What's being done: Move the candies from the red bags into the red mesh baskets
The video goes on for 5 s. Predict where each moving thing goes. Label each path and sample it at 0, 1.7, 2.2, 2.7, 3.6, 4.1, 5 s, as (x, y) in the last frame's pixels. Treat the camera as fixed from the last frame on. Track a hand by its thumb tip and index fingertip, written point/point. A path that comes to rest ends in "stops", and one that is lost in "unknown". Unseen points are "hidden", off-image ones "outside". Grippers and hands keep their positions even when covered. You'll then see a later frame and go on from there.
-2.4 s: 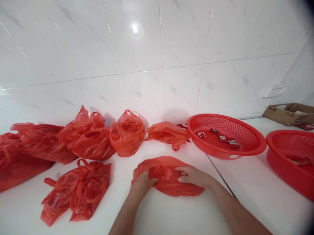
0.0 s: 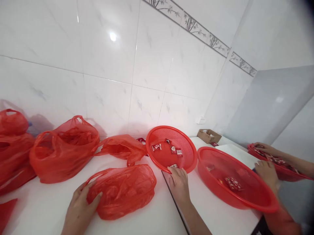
handful of wrapped candies: (166, 147) (175, 163) (168, 165) (159, 153) (121, 198) stops
red wrapped candy: (179, 152) (179, 152) (179, 152) (178, 155) (176, 159) (164, 167) (129, 190)
left hand: (99, 191)/(94, 181) (97, 184)/(90, 178) (96, 182)/(90, 178) (96, 183)/(90, 176) (97, 183)/(90, 177) (96, 184)/(90, 177) (92, 187)/(87, 178)
right hand: (171, 175)/(168, 169) (175, 161)/(178, 161) (160, 163)/(165, 165) (159, 160)/(157, 158) (170, 151)/(172, 150) unknown

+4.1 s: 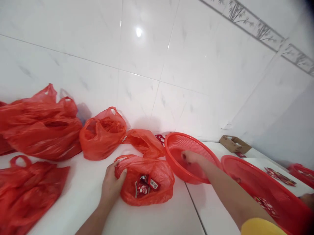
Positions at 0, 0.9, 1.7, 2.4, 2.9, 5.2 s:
red plastic bag: (146, 180) (146, 183) (147, 177) (146, 186) (147, 183) (139, 185)
red wrapped candy: (184, 167) (152, 182) hidden hidden hidden hidden
left hand: (124, 170)/(118, 162) (121, 171)/(117, 162) (109, 166)/(104, 152) (98, 207)/(98, 182) (137, 201)/(140, 176) (125, 165)/(128, 169)

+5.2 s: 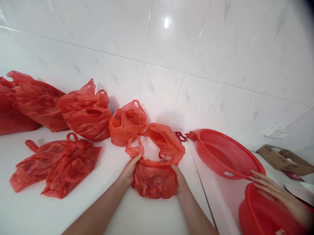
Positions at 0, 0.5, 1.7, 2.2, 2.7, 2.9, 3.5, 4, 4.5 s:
red plastic bag: (154, 176) (152, 176) hidden (159, 173) (152, 182) (152, 183) (149, 185) (148, 189) (148, 191)

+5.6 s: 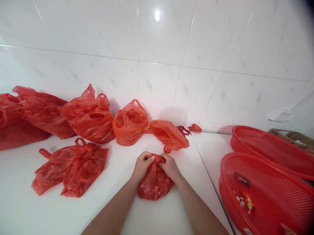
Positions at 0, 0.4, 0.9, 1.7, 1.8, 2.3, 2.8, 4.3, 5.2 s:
red plastic bag: (155, 180) (157, 179) (159, 176) (160, 161) (160, 162) (158, 164) (156, 166) (158, 169) (64, 155)
left hand: (154, 157)/(152, 159) (161, 164)/(159, 163) (155, 159)/(154, 161) (154, 159)/(150, 151) (153, 158)/(152, 154) (153, 157)/(156, 153) (149, 153)/(152, 153) (158, 165)/(154, 152) (77, 159)/(63, 156)
right hand: (159, 163)/(158, 160) (164, 162)/(160, 158) (174, 155)/(173, 154) (176, 152)/(175, 150) (172, 154)/(170, 152) (169, 157)/(166, 154) (169, 156)/(168, 158) (165, 159)/(164, 160) (164, 157)/(162, 156)

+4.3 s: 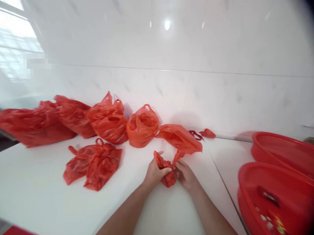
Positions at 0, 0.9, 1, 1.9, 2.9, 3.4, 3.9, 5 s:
red plastic bag: (168, 172) (86, 151) (87, 151) (88, 149) stops
red plastic bag: hidden hidden hidden (184, 139) (183, 149) (185, 162) (187, 177) (183, 167)
red plastic bag: (180, 138) (180, 138) (180, 138) (178, 136) (172, 144) (170, 145) (177, 141) (177, 141)
left hand: (168, 168)/(164, 155) (97, 156)/(86, 153) unknown
right hand: (175, 162)/(174, 163) (174, 160)/(172, 159) (174, 160)/(171, 159) (181, 146)/(183, 142) (170, 155)/(168, 152) unknown

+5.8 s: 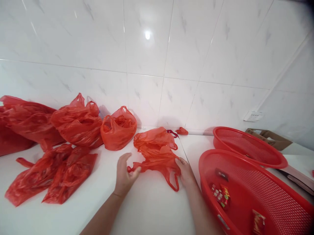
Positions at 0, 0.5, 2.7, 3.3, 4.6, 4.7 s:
red plastic bag: (158, 166) (158, 166) (150, 182) (154, 175) (156, 175) (153, 174)
left hand: (140, 166)/(134, 154) (135, 169)/(139, 164) unknown
right hand: (176, 158)/(174, 159) (176, 160)/(174, 162) (164, 170)/(161, 171) (161, 177)/(163, 162) (169, 167)/(168, 160) (163, 166)/(162, 159)

